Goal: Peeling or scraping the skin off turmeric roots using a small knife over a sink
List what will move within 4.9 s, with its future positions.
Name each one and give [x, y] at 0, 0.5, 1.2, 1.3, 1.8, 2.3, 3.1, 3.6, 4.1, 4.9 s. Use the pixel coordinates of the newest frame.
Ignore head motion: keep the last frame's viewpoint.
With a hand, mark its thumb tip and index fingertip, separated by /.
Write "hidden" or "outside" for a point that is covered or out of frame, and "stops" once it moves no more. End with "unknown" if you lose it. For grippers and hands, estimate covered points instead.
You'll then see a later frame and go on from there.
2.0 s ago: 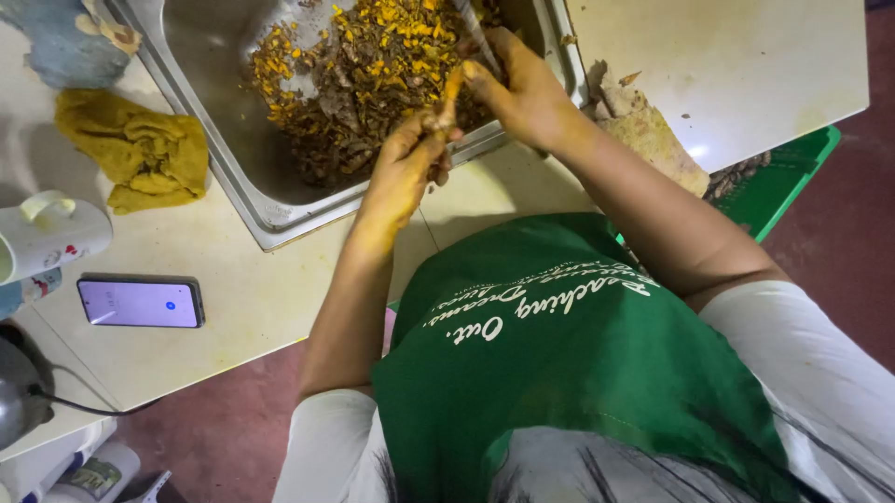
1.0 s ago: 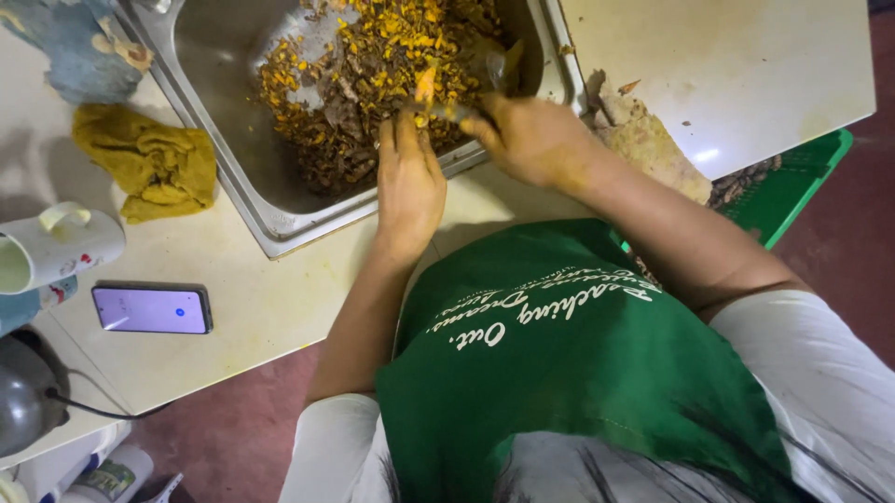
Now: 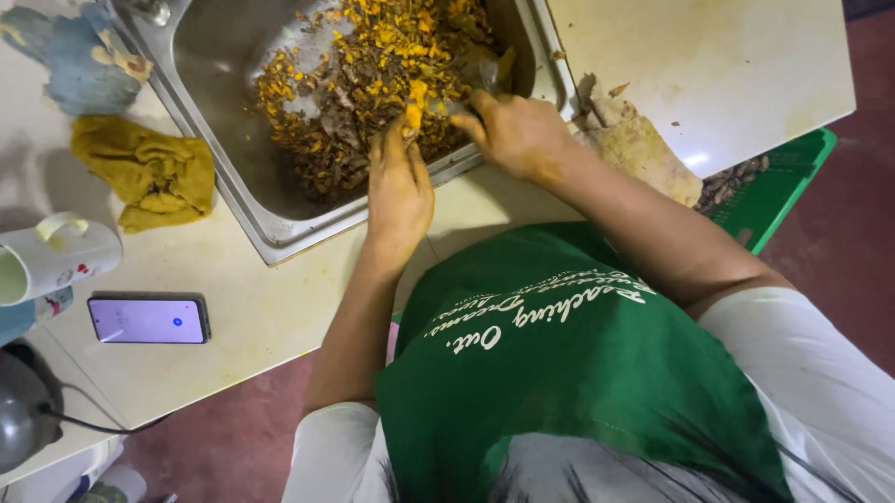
partly peeled turmeric root: [414, 110] [421, 123] [467, 131] [457, 129] [414, 130] [426, 145] [393, 147] [383, 137] [402, 152] [409, 155]
small kitchen knife: [454, 109] [468, 103] [506, 96] [498, 110] [437, 152] [450, 139] [416, 129] [443, 106] [422, 148] [418, 143]
left hand: [412, 146]/[403, 116] [420, 149]/[411, 120] [441, 135]/[443, 131] [426, 121]/[429, 109] [396, 88]/[418, 100] [403, 90]/[431, 86] [373, 115]/[390, 125] [364, 98]/[397, 99] [386, 119]/[400, 122] [384, 119]/[400, 117]
right hand: [451, 117]/[479, 109] [456, 117]/[477, 117] [479, 111]/[479, 101] [475, 116]/[467, 105] [448, 164]/[456, 153] [456, 154]/[465, 129] [423, 149]/[435, 127] [452, 115]/[461, 108] [441, 167]/[420, 127] [439, 161]/[420, 128]

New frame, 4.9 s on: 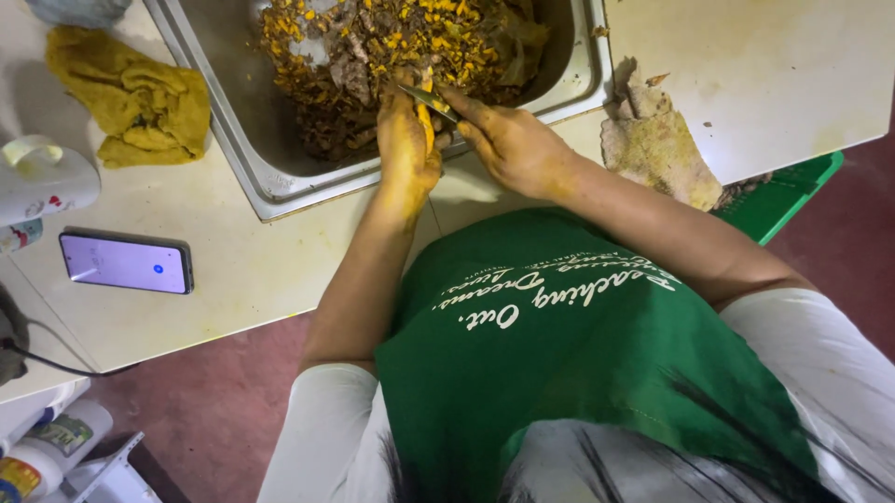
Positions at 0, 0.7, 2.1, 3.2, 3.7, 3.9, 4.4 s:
partly peeled turmeric root: [425, 119] [423, 117] [428, 98] [463, 124] [435, 99] [430, 106] [426, 90]
small kitchen knife: [441, 108] [459, 90] [440, 124] [488, 42] [444, 116] [441, 107] [471, 53]
left hand: [403, 75]/[421, 76] [409, 72]/[424, 79] [399, 68]/[420, 63] [441, 102]/[466, 110] [409, 77]/[424, 67] [406, 83]/[425, 81] [399, 69]/[423, 89]
right hand: [461, 130]/[444, 91] [476, 103]/[473, 91] [466, 154]/[441, 109] [499, 64]/[492, 25] [473, 148]/[450, 103] [456, 129]/[437, 87] [479, 70]/[493, 48]

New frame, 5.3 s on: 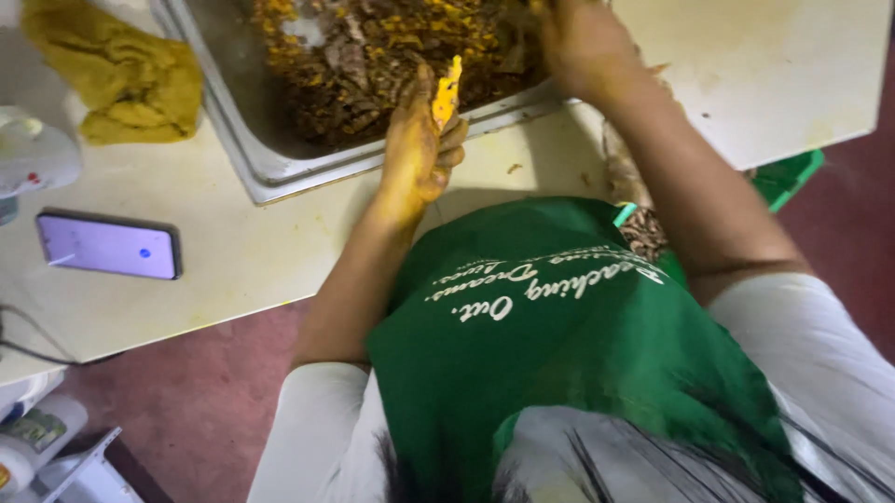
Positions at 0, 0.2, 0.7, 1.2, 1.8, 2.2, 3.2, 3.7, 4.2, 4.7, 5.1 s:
partly peeled turmeric root: [446, 95] [432, 78] [441, 78] [440, 83] [435, 86] [435, 76] [436, 100] [410, 104] [437, 112] [480, 89] [372, 110]
small kitchen knife: [498, 50] [502, 53] [455, 108] [464, 92] outside [469, 93] [527, 8] [527, 18] [526, 29] [526, 41] [405, 89]
stained beige cloth: [625, 165] [625, 165] [625, 165] [625, 165] [625, 165] [625, 165] [625, 165] [625, 165] [625, 165] [625, 165] [818, 188]
left hand: [420, 63]/[440, 104] [411, 51]/[427, 90] [434, 94]/[442, 94] [428, 69]/[435, 98] [411, 58]/[440, 108] [430, 71]/[432, 41] [422, 97]/[452, 96] [404, 97]/[413, 87] [435, 115]/[449, 94] [519, 117]/[503, 76] [421, 124]/[390, 107]
right hand: [539, 12]/[550, 10] [489, 64]/[513, 31] [469, 127]/[478, 103] [476, 111]/[489, 102] [543, 4]/outside [482, 116]/[495, 116] [536, 27]/[560, 14] unknown

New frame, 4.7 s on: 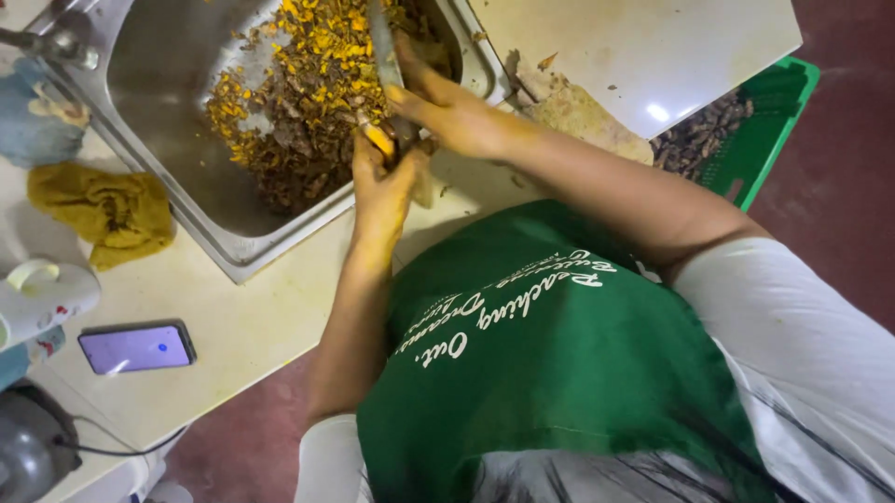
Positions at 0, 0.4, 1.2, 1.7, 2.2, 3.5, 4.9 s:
partly peeled turmeric root: [376, 137] [293, 183] [301, 186] [271, 191] [303, 132] [297, 164] [233, 155]
small kitchen knife: [393, 87] [317, 156] [324, 159] [298, 168] [330, 109] [325, 149] [266, 142]
stained beige cloth: [585, 120] [588, 136] [544, 80] outside [487, 42] [619, 87] [462, 114]
left hand: [420, 149]/[394, 119] [339, 181]/[311, 174] [339, 182]/[323, 177] [310, 187]/[295, 188] [348, 151]/[339, 140] [331, 170]/[319, 163] [262, 169]/[266, 161]
right hand: [385, 92]/[396, 40] [530, 173]/[512, 117] [539, 38]/outside outside [490, 3]/outside [616, 22]/outside [426, 92]/[427, 63]

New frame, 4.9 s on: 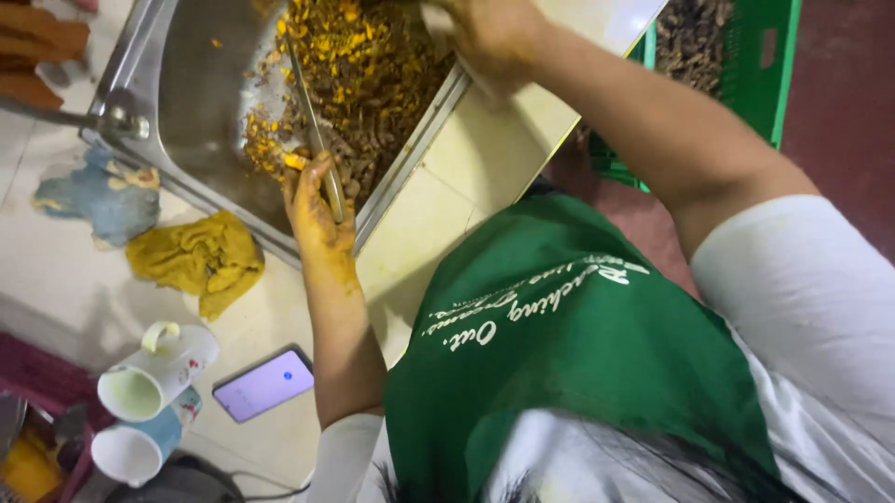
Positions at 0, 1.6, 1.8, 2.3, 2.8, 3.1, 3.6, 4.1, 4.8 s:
partly peeled turmeric root: [291, 159] [357, 261] [389, 248] [417, 277] [406, 239] [381, 214] [387, 254] [410, 320] [453, 420]
small kitchen knife: [315, 137] [358, 225] [390, 212] [410, 242] [403, 201] [378, 177] [381, 220] [398, 286] [436, 393]
stained beige cloth: [475, 56] outside outside outside outside outside outside [470, 48] [419, 213]
left hand: [320, 163]/[320, 157] [387, 243]/[368, 244] [417, 232]/[401, 238] [442, 253]/[430, 262] [432, 213]/[416, 221] [410, 190]/[393, 198] [409, 229]/[403, 238] [428, 292]/[420, 300] [457, 391]/[452, 399]
right hand: [444, 25]/[433, 3] outside outside [520, 40]/outside outside outside [529, 1]/outside [542, 58]/[483, 39] [475, 221]/[427, 246]

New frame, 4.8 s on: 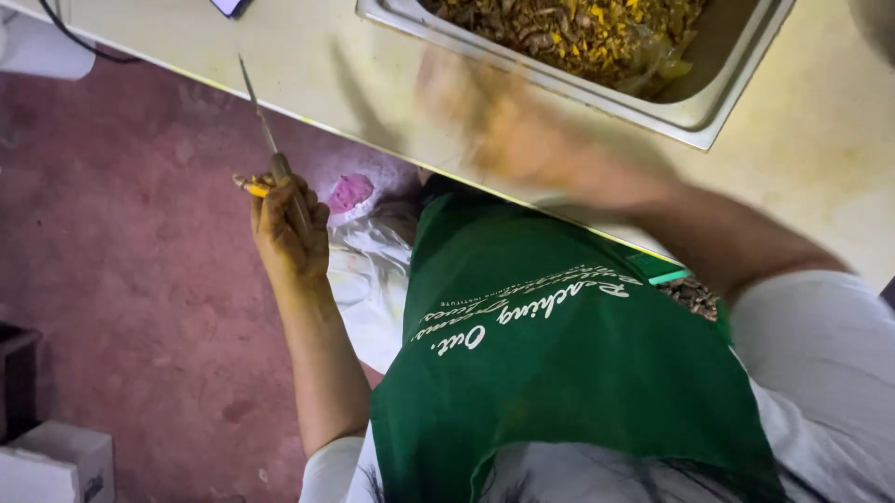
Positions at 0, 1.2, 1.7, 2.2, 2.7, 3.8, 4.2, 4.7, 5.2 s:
partly peeled turmeric root: [253, 186] outside [585, 31] [565, 7] outside [588, 15] [605, 52] [597, 58] [616, 19]
small kitchen knife: [277, 158] outside [615, 51] [597, 29] [596, 36] [601, 63] [651, 35] [615, 46] [626, 51]
stained beige cloth: [459, 98] [690, 207] [721, 211] stops
left hand: [289, 182]/[276, 179] outside [573, 50]/[582, 41] outside/[567, 7] outside [585, 2]/[571, 29] [608, 33]/[595, 63] [602, 37]/[588, 75] [606, 18]/[593, 38]
right hand: [475, 153]/[439, 104] [703, 157]/[716, 139] [658, 29]/[634, 1] [603, 67]/[621, 33] [596, 81]/[618, 33] [609, 97]/[614, 71] [650, 60]/[640, 70] [629, 84]/[625, 98] [625, 92]/[642, 52]

